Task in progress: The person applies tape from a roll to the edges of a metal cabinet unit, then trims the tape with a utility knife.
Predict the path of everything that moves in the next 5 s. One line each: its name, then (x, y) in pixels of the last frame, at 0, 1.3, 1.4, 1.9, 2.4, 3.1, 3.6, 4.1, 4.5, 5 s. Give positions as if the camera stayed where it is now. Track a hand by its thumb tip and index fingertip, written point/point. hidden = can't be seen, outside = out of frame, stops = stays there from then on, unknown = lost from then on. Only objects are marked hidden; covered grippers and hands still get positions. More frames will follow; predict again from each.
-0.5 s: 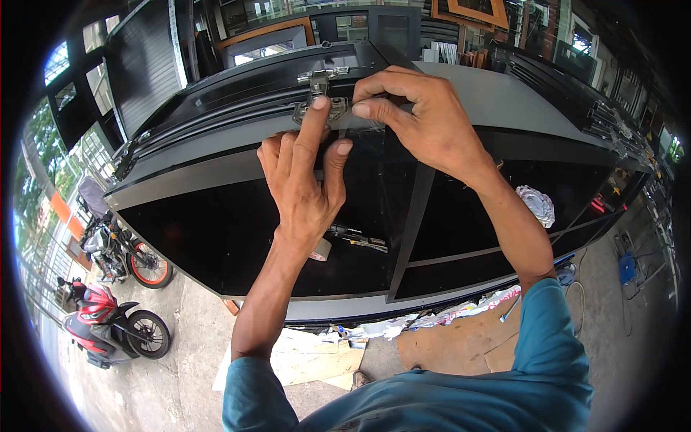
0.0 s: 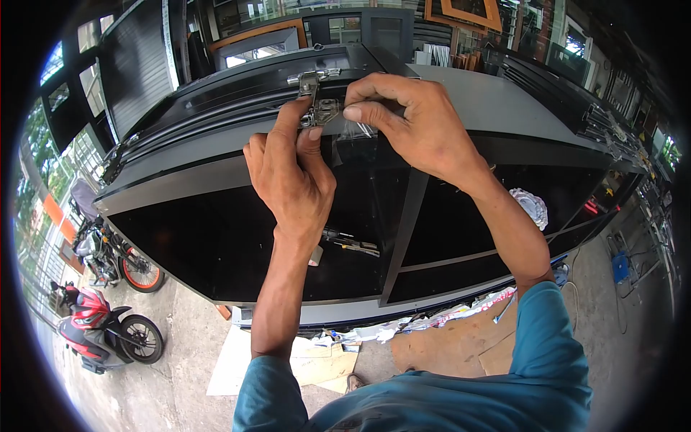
strip of clear tape: (354, 134) (360, 142) (360, 140) (351, 127) (342, 135) (343, 159) (343, 168) (342, 158) (344, 141) (341, 127)
silver cabinet hinge: (320, 105) (306, 62) (302, 58) stops
left hand: (310, 125)/(297, 98) (304, 61)/(282, 37) (296, 82)/(256, 41) (364, 174)/(299, 107) (364, 171)/(298, 112) (349, 164)/(328, 133) (346, 166)/(328, 134) (350, 169)/(327, 135) (350, 167)/(321, 136) (351, 166)/(313, 126)
right hand: (349, 112)/(351, 101) (347, 113)/(353, 112) (348, 114)/(353, 111) (346, 117)/(346, 103) (346, 118)/(347, 104) (356, 151)/(360, 139) (363, 192)/(359, 175) (358, 168)/(358, 153) (353, 131)/(355, 112) (351, 108)/(353, 98)

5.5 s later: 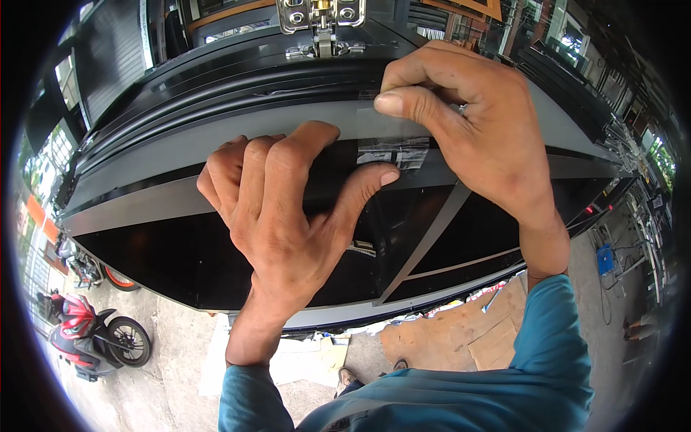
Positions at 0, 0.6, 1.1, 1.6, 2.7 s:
strip of clear tape: (391, 135) (392, 151) (401, 151) (405, 167) (405, 167)
left hand: (374, 177)/(320, 139) (379, 187)/(353, 138) (382, 179)/(356, 129) (381, 183)/(350, 117) (236, 177)/(217, 143)
right hand: (389, 101)/(397, 89) (386, 113)/(378, 78) (443, 133)/(440, 75) (431, 162)/(449, 77) (382, 164)/(377, 125)

